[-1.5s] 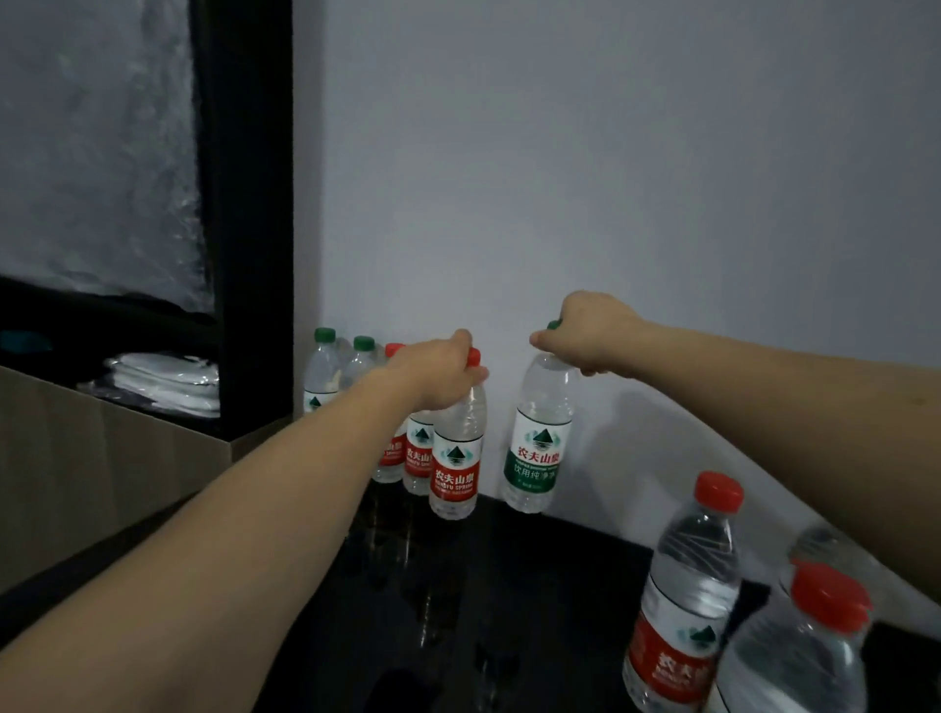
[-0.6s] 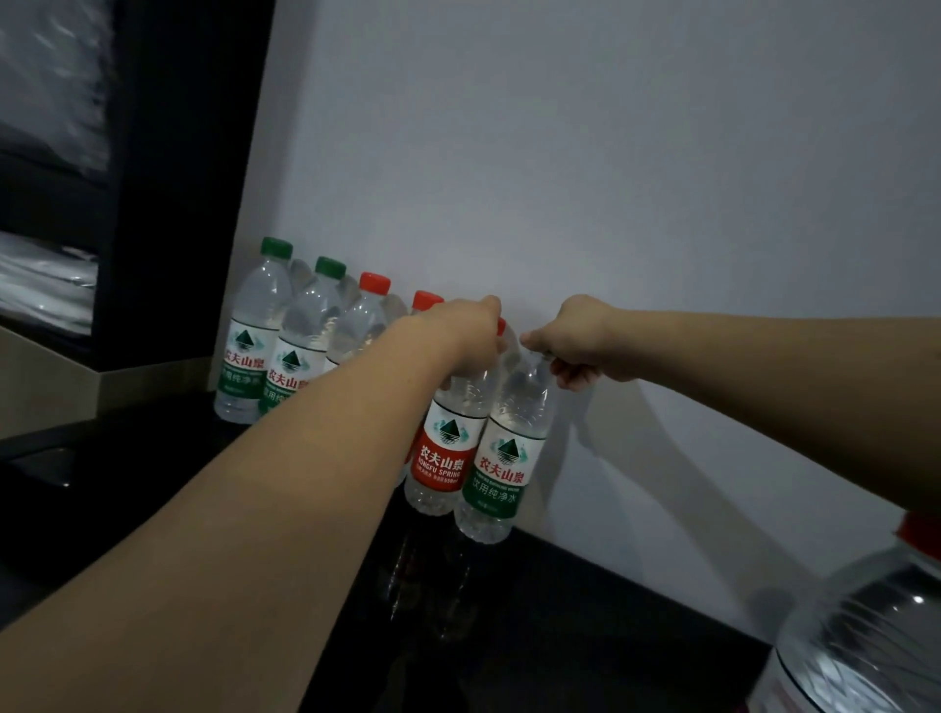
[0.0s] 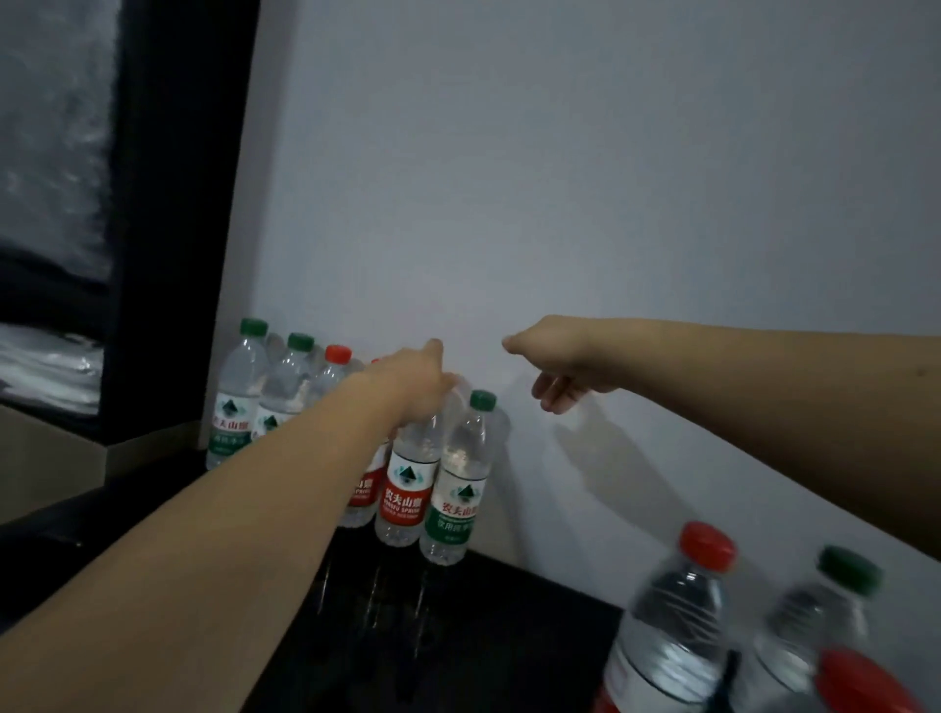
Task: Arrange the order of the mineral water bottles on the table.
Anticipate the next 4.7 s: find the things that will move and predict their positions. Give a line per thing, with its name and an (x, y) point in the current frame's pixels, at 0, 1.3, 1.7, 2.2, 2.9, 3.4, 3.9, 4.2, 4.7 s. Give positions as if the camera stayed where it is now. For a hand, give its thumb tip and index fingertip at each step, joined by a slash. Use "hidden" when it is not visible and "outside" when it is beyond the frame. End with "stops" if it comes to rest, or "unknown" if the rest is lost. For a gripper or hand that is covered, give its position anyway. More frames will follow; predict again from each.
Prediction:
red-capped water bottle: (410, 468) (430, 461) stops
red-capped water bottle: (860, 691) outside outside hidden (695, 343) (546, 494) (532, 500) (534, 497) (759, 545)
red-capped water bottle: hidden hidden hidden hidden (907, 373) (628, 509) (597, 515) (585, 511) outside
left hand: (450, 373)/(437, 352) (829, 705)/(813, 604) outside unknown
right hand: (507, 345)/(524, 355) outside outside unknown

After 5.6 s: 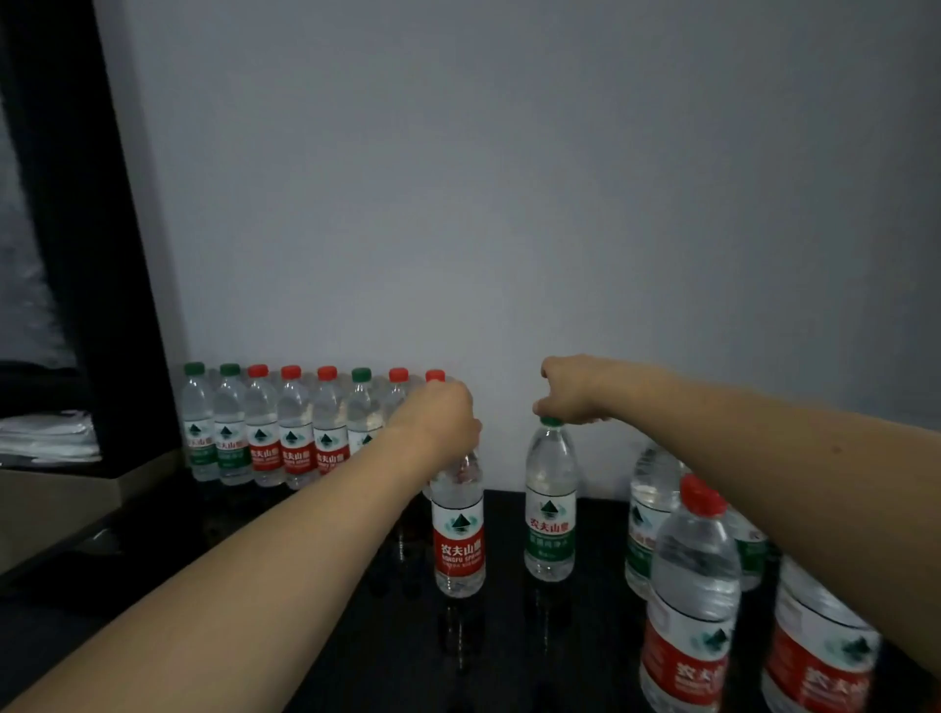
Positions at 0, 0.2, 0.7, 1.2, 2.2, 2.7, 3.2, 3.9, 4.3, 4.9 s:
red-capped water bottle: (457, 512) (460, 507) (461, 462) (476, 438) (476, 448) (488, 452) stops
green-capped water bottle: (551, 497) (551, 493) (537, 454) (518, 446) (504, 441) (529, 427) stops
red-capped water bottle: (691, 600) (691, 600) (691, 600) (691, 600) (691, 600) (691, 600) (698, 610) (691, 610) (608, 502) (575, 303)
red-capped water bottle: (823, 632) (823, 632) (823, 632) (823, 632) (823, 632) (823, 632) (813, 610) (826, 624) (909, 565) (659, 286)
left hand: (463, 414)/(458, 415) (468, 425)/(466, 412) (472, 404)/(473, 384) (479, 384)/(483, 370) (470, 382)/(477, 370) (514, 377)/(501, 347) (748, 487)/(683, 484) (716, 522)/(686, 518) (672, 345)/(610, 351) (587, 216)/(559, 222)
right hand: (539, 401)/(557, 388) (535, 427)/(566, 438) (526, 398)/(550, 399) (508, 396)/(526, 393) (502, 385)/(524, 377) (681, 324)/(683, 309) (821, 488)/(815, 468) (838, 552)/(867, 528) outside (652, 199)/(697, 193)

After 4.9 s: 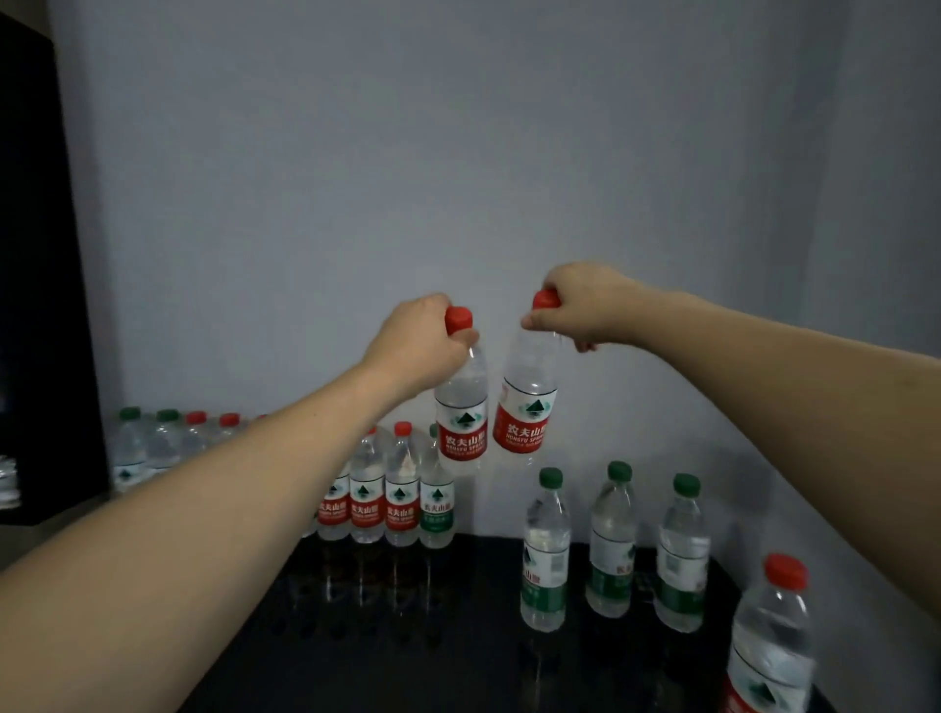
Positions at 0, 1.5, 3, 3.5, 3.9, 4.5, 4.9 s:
red-capped water bottle: (462, 394) (472, 487) (513, 479) stops
red-capped water bottle: (529, 379) (508, 486) (558, 480) stops
green-capped water bottle: (545, 551) (545, 551) (552, 551) (544, 557) (528, 550) (533, 418) (559, 414)
red-capped water bottle: (770, 647) hidden (766, 669) (766, 669) (714, 598) (610, 377) (614, 400)
left hand: (473, 328)/(452, 331) (480, 437)/(466, 433) (572, 480)/(555, 445) (555, 490)/(538, 479) (548, 475)/(523, 474) (544, 343)/(514, 345) (568, 354)/(546, 355)
right hand: (520, 318)/(552, 315) (496, 446)/(510, 429) (756, 552)/(767, 571) (756, 566)/(777, 585) (706, 497)/(745, 517) (604, 315)/(626, 309) (601, 351)/(619, 344)

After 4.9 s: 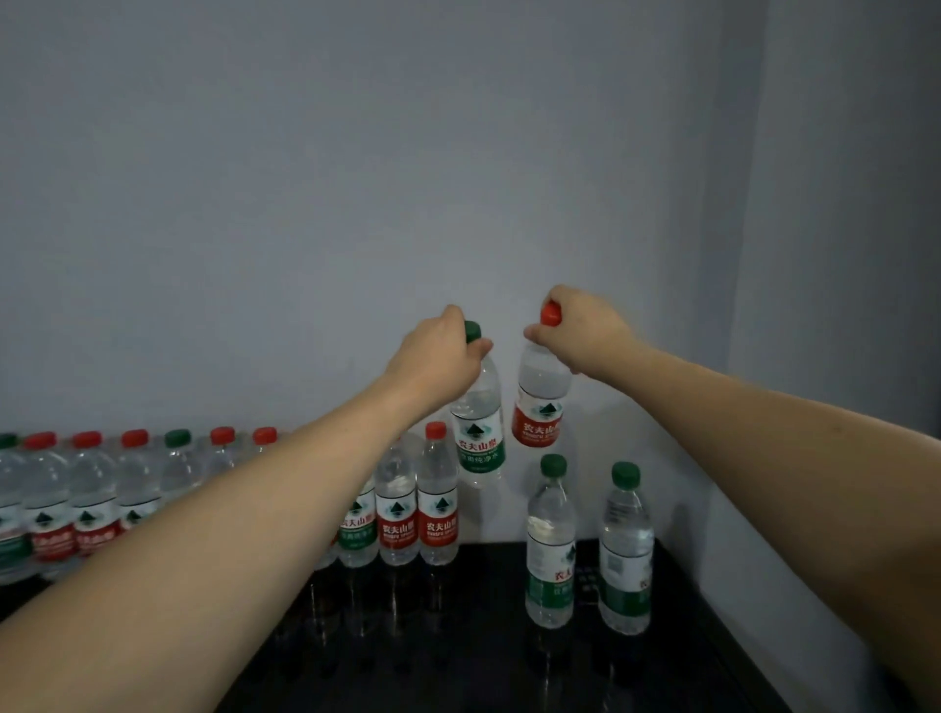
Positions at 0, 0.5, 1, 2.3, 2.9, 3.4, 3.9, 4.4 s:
green-capped water bottle: (476, 407) (477, 469) (476, 495) (507, 505) stops
red-capped water bottle: (543, 385) (522, 467) (518, 488) (515, 507) stops
green-capped water bottle: (551, 542) (551, 542) (551, 542) (554, 545) (564, 495) stops
green-capped water bottle: (625, 550) (625, 550) (625, 550) (630, 550) (625, 493) (611, 489) (602, 492) (599, 491)
left hand: (485, 334)/(460, 337) (488, 408)/(469, 405) (487, 437)/(469, 432) (569, 473)/(557, 467) (585, 433)/(581, 431) (565, 429)/(567, 426) (567, 429)/(558, 416) (566, 428)/(554, 419)
right hand: (524, 328)/(545, 319) (508, 411)/(524, 409) (500, 436)/(516, 435) (601, 491)/(628, 480) (611, 438)/(635, 447) (606, 431)/(622, 445) (586, 427)/(601, 442) (592, 420)/(601, 438)

